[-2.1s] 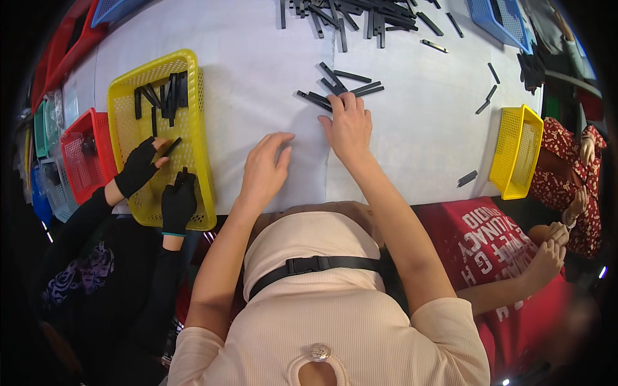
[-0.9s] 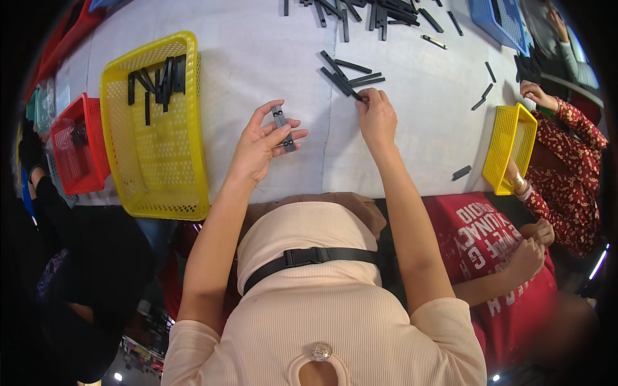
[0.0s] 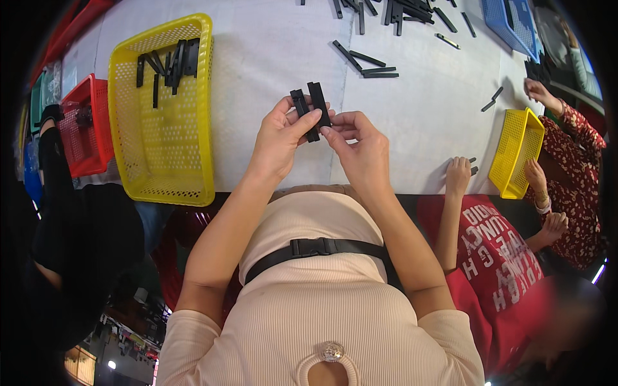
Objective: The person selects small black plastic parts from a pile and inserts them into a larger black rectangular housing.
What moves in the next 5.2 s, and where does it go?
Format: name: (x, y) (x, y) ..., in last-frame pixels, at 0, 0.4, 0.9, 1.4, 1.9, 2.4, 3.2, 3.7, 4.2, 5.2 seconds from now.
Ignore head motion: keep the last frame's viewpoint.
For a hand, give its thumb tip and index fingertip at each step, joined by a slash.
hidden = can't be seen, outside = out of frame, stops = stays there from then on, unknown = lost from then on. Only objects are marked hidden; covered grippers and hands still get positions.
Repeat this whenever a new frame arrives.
bundle of black plastic strips: (304, 115) (310, 116) (294, 126) (310, 120) (315, 127) (317, 183) (304, 155) (296, 150) (296, 146) (300, 118)
pair of black plastic strips: (380, 72) (380, 72) (382, 73) (343, 102) hidden hidden hidden hidden hidden hidden
pair of black plastic strips: (357, 57) (357, 57) (357, 57) (357, 57) (357, 57) (357, 57) (357, 57) (357, 57) (370, 54) hidden
left hand: (317, 111)/(314, 100) (317, 115)/(312, 103) (297, 113)/(304, 109) (316, 113)/(321, 105) (332, 133)/(327, 117) (328, 191)/(331, 174) (316, 160)/(314, 143) (308, 155)/(311, 136) (306, 149)/(305, 133) (283, 105)/(310, 105)
right hand: (325, 131)/(335, 123) (320, 136)/(327, 124) (389, 81)/(389, 66) (351, 125)/(358, 117) (340, 145)/(352, 128) (326, 128)/(317, 123) (383, 54)/(388, 50) (304, 130)/(305, 111) (374, 59)/(387, 51) (298, 134)/(309, 116)

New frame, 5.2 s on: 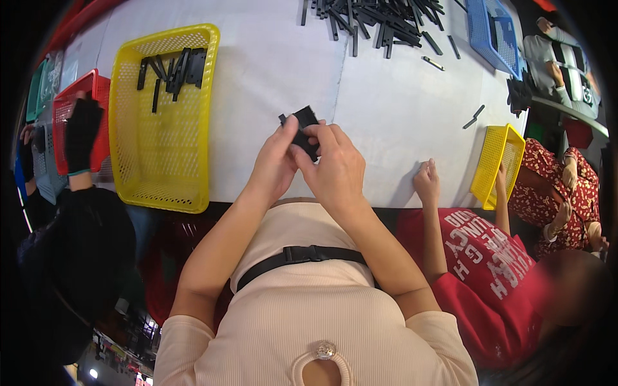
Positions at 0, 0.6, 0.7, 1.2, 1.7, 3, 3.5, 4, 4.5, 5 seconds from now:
bundle of black plastic strips: (304, 130) (292, 129) (295, 130) (296, 129) (297, 169) (319, 210) (322, 203) (165, 162) (191, 151) (200, 155)
black plastic strip: hidden (382, 39) (384, 39) (358, 76) hidden hidden hidden hidden hidden hidden
black plastic strip: hidden hidden hidden hidden hidden hidden hidden (224, 205) (283, 206) (272, 198)
left hand: (291, 117)/(313, 120) (288, 118)/(297, 114) (291, 118)/(300, 114) (286, 115)/(298, 112) (306, 172)/(308, 152) (335, 219)/(334, 200) (336, 216)/(334, 192) (183, 160)/(175, 145) (195, 162)/(187, 151) (205, 164)/(190, 148)
right hand: (301, 146)/(313, 129) (371, 50)/(383, 52) (369, 50)/(382, 53) (356, 95)/(358, 103) (323, 179)/(333, 165) (334, 200)/(320, 176) (323, 196)/(308, 176) (323, 181)/(311, 165) (287, 198)/(287, 189) (278, 197)/(279, 190)

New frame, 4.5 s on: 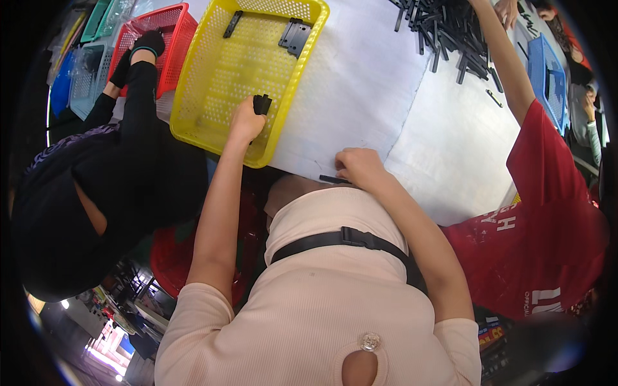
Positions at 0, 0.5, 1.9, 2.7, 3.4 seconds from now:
bundle of black plastic strips: (261, 106) (272, 110) (271, 122) (265, 124) (265, 124)
black plastic strip: (334, 179) (326, 170) hidden hidden hidden
left hand: (261, 117)/(256, 105) (272, 120)/(261, 103) (255, 120)/(256, 109) (366, 97)/(370, 101) (368, 104)/(370, 108)
right hand: (339, 174)/(341, 166) (331, 171)/(333, 165) (285, 98)/(280, 93) outside outside

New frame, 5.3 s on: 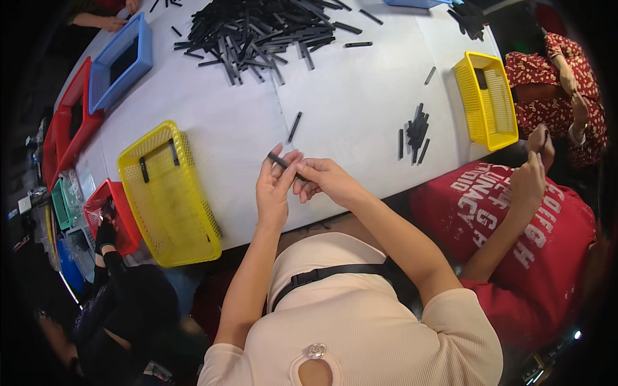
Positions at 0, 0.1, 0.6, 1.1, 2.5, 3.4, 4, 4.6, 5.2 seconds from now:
bundle of black plastic strips: (287, 166) (290, 173) (232, 169) (262, 160) (275, 157) (271, 169) (274, 176) (276, 169) (285, 169)
few black plastic strips: hidden hidden hidden hidden hidden (320, 130) (317, 137) (323, 84) (329, 134)
left hand: (291, 166)/(284, 149) (289, 166)/(289, 153) (230, 168)/(245, 165) (267, 157)/(274, 150) (270, 133)/(280, 145) (270, 155)/(282, 160) (273, 159)/(286, 156) (281, 163)/(290, 162) (275, 150)/(295, 152)
right hand: (297, 167)/(296, 177) (301, 174)/(297, 185) (302, 149)/(300, 143) (296, 132)/(294, 141) (305, 110)/(306, 121) (314, 116)/(317, 141) (312, 126)/(312, 143) (319, 84)/(323, 87) (324, 122)/(320, 138)

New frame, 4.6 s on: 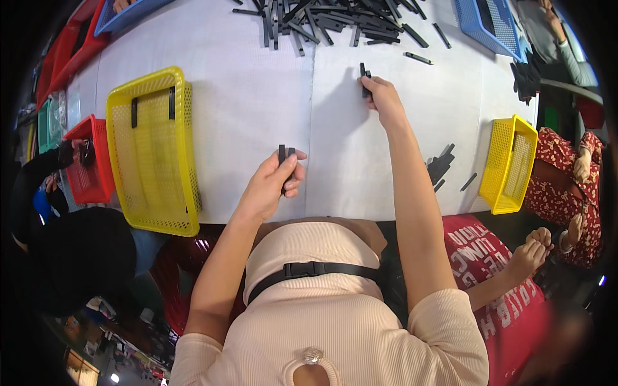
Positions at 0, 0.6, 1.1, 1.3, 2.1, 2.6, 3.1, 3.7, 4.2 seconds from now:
bundle of black plastic strips: (286, 162) (297, 169) (298, 176) (300, 170) (294, 155) (301, 149) (290, 154) (294, 164) (295, 170)
few black plastic strips: (365, 80) (358, 145) (360, 163) (347, 169) hidden hidden hidden hidden hidden
few black plastic strips: hidden hidden hidden hidden hidden hidden (323, 32) (368, 123) (360, 148)
left hand: (294, 158)/(303, 158) (294, 145)/(314, 152) (286, 151)/(312, 155) (300, 161)/(311, 149) (300, 157)/(306, 141) (306, 144)/(314, 131) (295, 149)/(303, 134) (299, 159)/(308, 143) (301, 165)/(306, 150)
right hand: (361, 78)/(362, 82) (358, 130)/(346, 145) (357, 145)/(343, 151) (350, 148)/(335, 145) (414, 49)/(415, 42) (381, 72)/(374, 76) (316, 36)/(329, 31) (372, 104)/(358, 117) (362, 121)/(346, 115)

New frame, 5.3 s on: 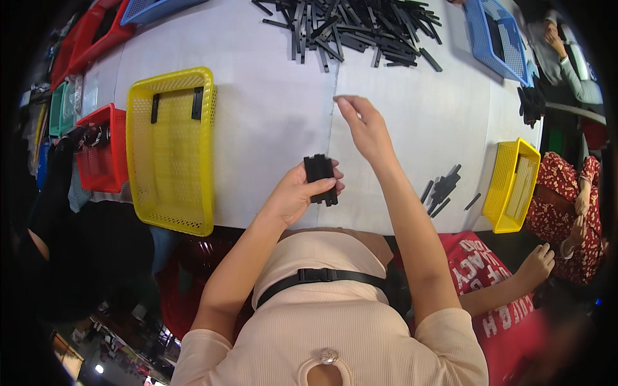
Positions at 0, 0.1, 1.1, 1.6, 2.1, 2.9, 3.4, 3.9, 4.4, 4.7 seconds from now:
bundle of black plastic strips: (321, 179) (315, 177) (292, 169) (306, 176) (309, 183) (309, 189) (309, 188) (310, 186) (307, 184) hidden
pair of black plastic strips: hidden hidden (353, 91) (377, 134) (385, 149) (384, 161) (387, 158) (388, 159) (374, 158) (375, 156)
left hand: (333, 180)/(333, 166) (328, 179)/(328, 163) (301, 168)/(303, 154) (316, 176)/(317, 161) (319, 184)/(318, 167) stops
right hand: (342, 103)/(339, 99) (340, 82)/(342, 77) (349, 86)/(339, 84) (381, 123)/(362, 122) (384, 130)/(369, 137) (383, 147)/(363, 142) (386, 142)/(369, 150) (385, 142)/(370, 147) (400, 133)/(360, 139) (386, 139)/(363, 133)

